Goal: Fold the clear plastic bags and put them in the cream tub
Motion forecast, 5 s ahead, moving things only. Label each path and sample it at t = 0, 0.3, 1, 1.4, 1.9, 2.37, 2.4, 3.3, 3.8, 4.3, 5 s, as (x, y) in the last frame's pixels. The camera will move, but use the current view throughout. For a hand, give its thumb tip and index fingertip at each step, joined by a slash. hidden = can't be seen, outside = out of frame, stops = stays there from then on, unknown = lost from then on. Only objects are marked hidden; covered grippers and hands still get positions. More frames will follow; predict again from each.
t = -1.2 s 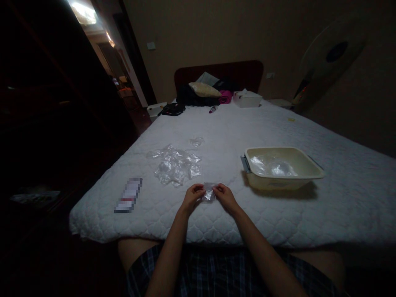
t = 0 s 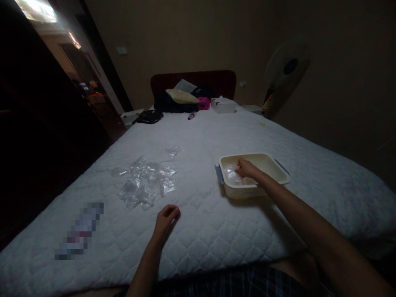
clear plastic bag with handles: (168, 187) (168, 187) (168, 187) (168, 187) (169, 187) (175, 199) (179, 200) (179, 209) (182, 209) (180, 214) (170, 224)
left hand: (179, 209)/(178, 210) (179, 209)/(178, 211) (179, 208)/(178, 210) (178, 208)/(178, 209) (170, 206)/(171, 208) (171, 205)/(172, 207) (171, 205)/(173, 207) (170, 207)/(167, 212) (160, 207)/(159, 202) (169, 208)/(168, 198) (161, 204)/(164, 213)
right hand: (236, 171)/(236, 166) (235, 171)/(234, 168) (232, 175)/(228, 172) (198, 175)/(193, 169) (172, 198)/(170, 197) (184, 197)/(183, 199) (186, 197)/(185, 199) (190, 202)/(192, 204) (199, 196)/(201, 201) (194, 206)/(194, 211) (192, 203)/(191, 203)

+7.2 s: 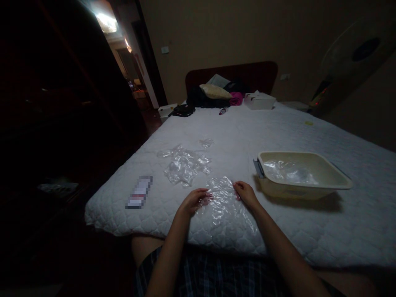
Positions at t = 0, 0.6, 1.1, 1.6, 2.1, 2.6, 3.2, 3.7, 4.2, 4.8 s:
clear plastic bag with handles: (226, 210) (226, 208) (226, 206) (223, 201) (223, 202) (227, 200) (226, 205) stops
left hand: (208, 194)/(207, 190) (205, 195)/(203, 192) (203, 196)/(200, 192) (197, 194)/(196, 191) (197, 195)/(195, 192) (203, 203)/(204, 199) (204, 202)/(205, 200) (204, 198)/(204, 198) unknown

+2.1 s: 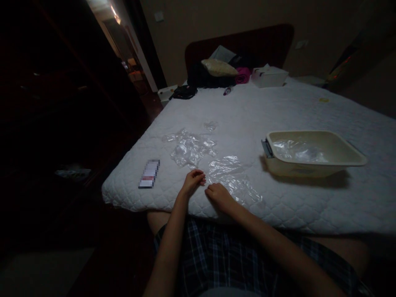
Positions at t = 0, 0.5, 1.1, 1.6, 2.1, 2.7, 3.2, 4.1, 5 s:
left hand: (205, 175)/(203, 174) (210, 183)/(212, 179) (212, 182)/(212, 180) (211, 178)/(211, 179) unknown
right hand: (209, 195)/(207, 194) (211, 189)/(208, 188) (216, 180)/(213, 180) (220, 170)/(218, 170) (222, 169)/(220, 166) (223, 172)/(222, 173) (222, 170)/(220, 169) (224, 172)/(222, 171) (225, 207)/(224, 208)

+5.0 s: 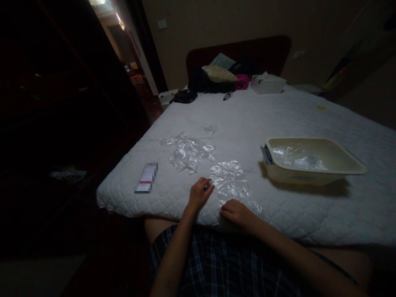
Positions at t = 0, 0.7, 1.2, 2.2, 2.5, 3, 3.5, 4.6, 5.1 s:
clear plastic bag with handles: (231, 186) (227, 180) (227, 181) (224, 182) (224, 182) (224, 183) (229, 184) stops
left hand: (212, 186)/(212, 181) (217, 196)/(220, 192) (220, 195)/(221, 191) (219, 196)/(221, 189) (219, 196)/(222, 192) (218, 195)/(222, 189) (218, 195)/(223, 188) (220, 198)/(225, 194) (222, 199)/(227, 194)
right hand: (223, 214)/(222, 215) (227, 187)/(226, 187) (224, 182)/(224, 182) (223, 183)/(225, 180) (223, 182)/(223, 180) (229, 184)/(226, 182) (232, 219)/(227, 219) (232, 176)/(227, 173) (231, 176)/(228, 173)

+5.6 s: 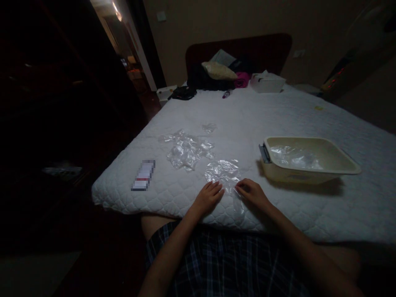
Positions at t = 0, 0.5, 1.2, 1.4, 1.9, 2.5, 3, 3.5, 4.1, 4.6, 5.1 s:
right hand: (237, 187)/(237, 188) (259, 192)/(258, 190) (246, 217)/(242, 212) (247, 215)/(241, 205) (245, 202)/(238, 194) (236, 206)/(234, 197) (250, 193)/(250, 192) (264, 197)/(264, 193) (246, 216)/(239, 213) (246, 191)/(237, 186) (234, 181)/(232, 179)

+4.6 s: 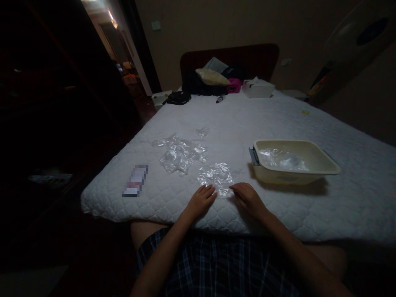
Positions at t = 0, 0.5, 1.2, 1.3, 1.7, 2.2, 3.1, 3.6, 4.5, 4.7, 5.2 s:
left hand: (212, 200)/(218, 195) (212, 200)/(218, 195) (208, 198)/(214, 190) (208, 198)/(214, 190) (207, 196)/(214, 189) (199, 185)/(201, 185) (248, 208)/(246, 209) (225, 187)/(226, 188) (197, 178)/(202, 174) (193, 174)/(194, 174) (202, 172)/(201, 171)
right hand: (237, 194)/(228, 189) (226, 185)/(224, 183) (224, 185)/(224, 183) (224, 184)/(224, 182) (221, 189)/(218, 189) (230, 183)/(226, 181) (251, 178)/(249, 177) (237, 193)/(235, 191) (238, 180)/(235, 179) (234, 174)/(232, 175) (229, 174)/(227, 173)

